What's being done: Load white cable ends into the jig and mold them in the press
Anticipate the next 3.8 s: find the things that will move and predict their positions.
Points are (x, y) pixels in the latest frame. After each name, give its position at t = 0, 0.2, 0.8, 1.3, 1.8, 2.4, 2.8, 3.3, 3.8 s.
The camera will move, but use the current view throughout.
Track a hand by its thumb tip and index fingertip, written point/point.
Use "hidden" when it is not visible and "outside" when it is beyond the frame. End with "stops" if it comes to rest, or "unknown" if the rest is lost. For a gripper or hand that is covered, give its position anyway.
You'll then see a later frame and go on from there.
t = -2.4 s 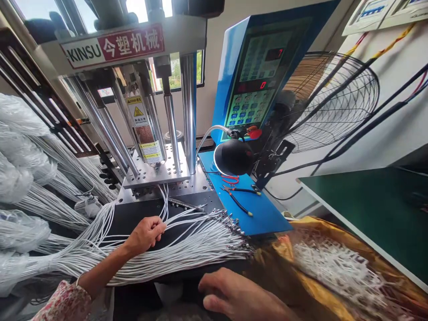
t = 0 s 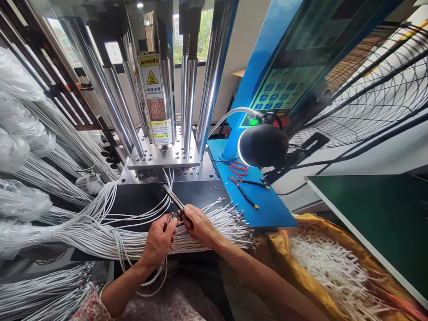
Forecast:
small bunch of white cables: (167, 236) (167, 238) (163, 236) (166, 238) (157, 232) (161, 239) (160, 238) (159, 237) (160, 234)
left hand: (178, 218)/(178, 224) (181, 219)/(180, 228) (175, 215)/(176, 224) (180, 218)/(178, 228) (163, 207)/(166, 213) (170, 211)/(172, 218) (169, 212)/(171, 219) (167, 209)/(170, 218) (169, 208)/(169, 222)
right hand: (184, 207)/(185, 216) (182, 207)/(187, 219) (185, 206)/(186, 217) (182, 210)/(187, 220) (183, 209)/(188, 218) (182, 212)/(188, 221) (181, 214)/(187, 224) (182, 214)/(188, 225) (184, 216)/(188, 226)

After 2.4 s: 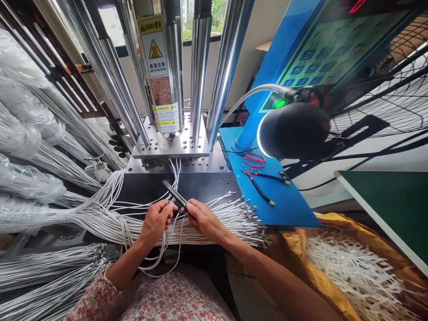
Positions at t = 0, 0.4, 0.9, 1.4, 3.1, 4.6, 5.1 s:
metal jig bar: (178, 198) (176, 199) (177, 200) (179, 200) (200, 204) stops
metal jig bar: hidden hidden hidden hidden (154, 140) (171, 144) (189, 170)
small bunch of white cables: (176, 173) (176, 173) (176, 173) (176, 173) (163, 170) (162, 178) (163, 229)
small bunch of white cables: (165, 228) (165, 227) (164, 226) (164, 223) (189, 227) stops
left hand: (174, 203)/(177, 210) (173, 203)/(176, 210) (170, 200)/(174, 210) (172, 199)/(173, 213) (175, 165)/(178, 170) (175, 180)/(179, 186) (167, 227)/(172, 238)
right hand: (186, 204)/(192, 214) (185, 206)/(191, 217) (187, 207)/(192, 217) (189, 209)/(193, 219) (177, 144)/(179, 155) (187, 149)/(185, 147) (204, 171)/(206, 173)

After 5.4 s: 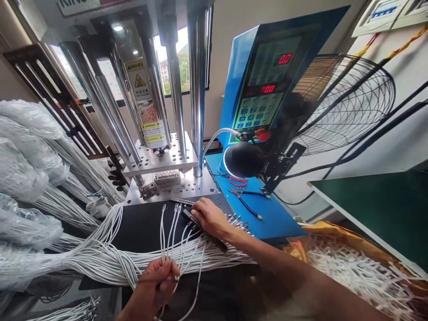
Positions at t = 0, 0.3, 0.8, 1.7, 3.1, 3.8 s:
small bunch of white cables: (169, 248) (176, 250) (178, 246) (178, 250) (179, 243) hidden
left hand: (170, 258)/(177, 272) (174, 262)/(179, 277) (176, 258)/(182, 274) (180, 266)/(186, 284) (182, 259)/(188, 274) unknown
right hand: (192, 210)/(193, 213) (176, 221)/(175, 229) (179, 220)/(182, 229) (172, 221)/(170, 228) (174, 215)/(169, 221) (213, 241)/(204, 231)

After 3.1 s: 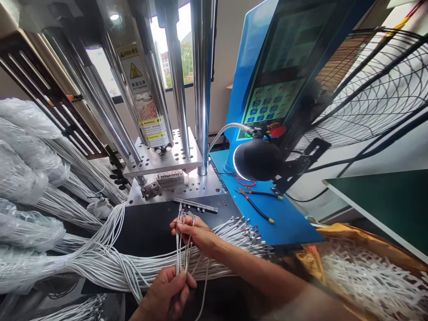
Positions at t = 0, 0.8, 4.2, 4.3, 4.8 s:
metal jig bar: (191, 215) (204, 231) hidden hidden hidden
small bunch of white cables: (202, 269) (191, 258) (167, 211) stops
right hand: (176, 222)/(171, 227) (219, 248)/(209, 236) unknown

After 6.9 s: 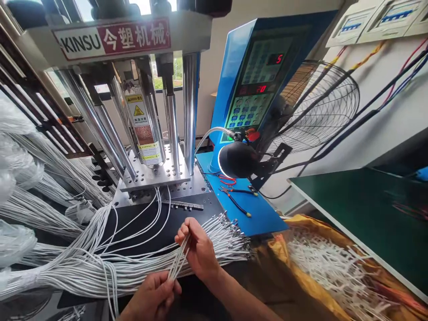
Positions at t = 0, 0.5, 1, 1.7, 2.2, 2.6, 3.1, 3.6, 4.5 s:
metal jig bar: (183, 205) (183, 205) (186, 212) (171, 222) (169, 223) (168, 225) (167, 229) (171, 224) (173, 228)
small bunch of white cables: (179, 259) (161, 285) (160, 261) (168, 259) (167, 263) (166, 265) (164, 267) (162, 263) (162, 260)
left hand: (176, 270)/(180, 285) (174, 249)/(176, 269) (167, 236)/(171, 243) (179, 234)/(179, 246) (175, 235)/(174, 249) (174, 238)/(171, 253) (175, 238)/(173, 253) (166, 232)/(167, 239) (166, 228)/(170, 237)
right hand: (186, 224)/(182, 231) (174, 242)/(165, 234) (190, 222)/(190, 220) (178, 225)/(184, 237) (178, 226)/(184, 238) (177, 231)/(183, 241) (177, 234)/(183, 243) (180, 229)/(188, 240) (182, 232)/(191, 243)

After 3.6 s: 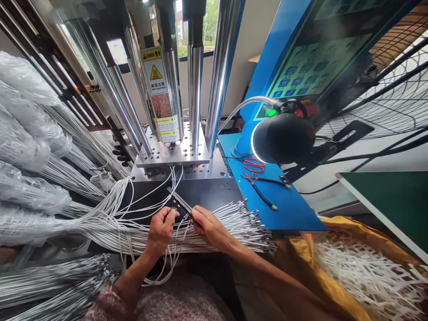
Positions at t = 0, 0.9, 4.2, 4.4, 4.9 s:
metal jig bar: (183, 203) (184, 207) (212, 227) stops
small bunch of white cables: (172, 182) (172, 182) (168, 177) (171, 207) (168, 216)
small bunch of white cables: (171, 237) (170, 235) (192, 234) stops
left hand: (176, 210)/(178, 217) (177, 207)/(181, 216) (174, 177)/(177, 183) (170, 211)/(174, 222) (171, 225)/(175, 236)

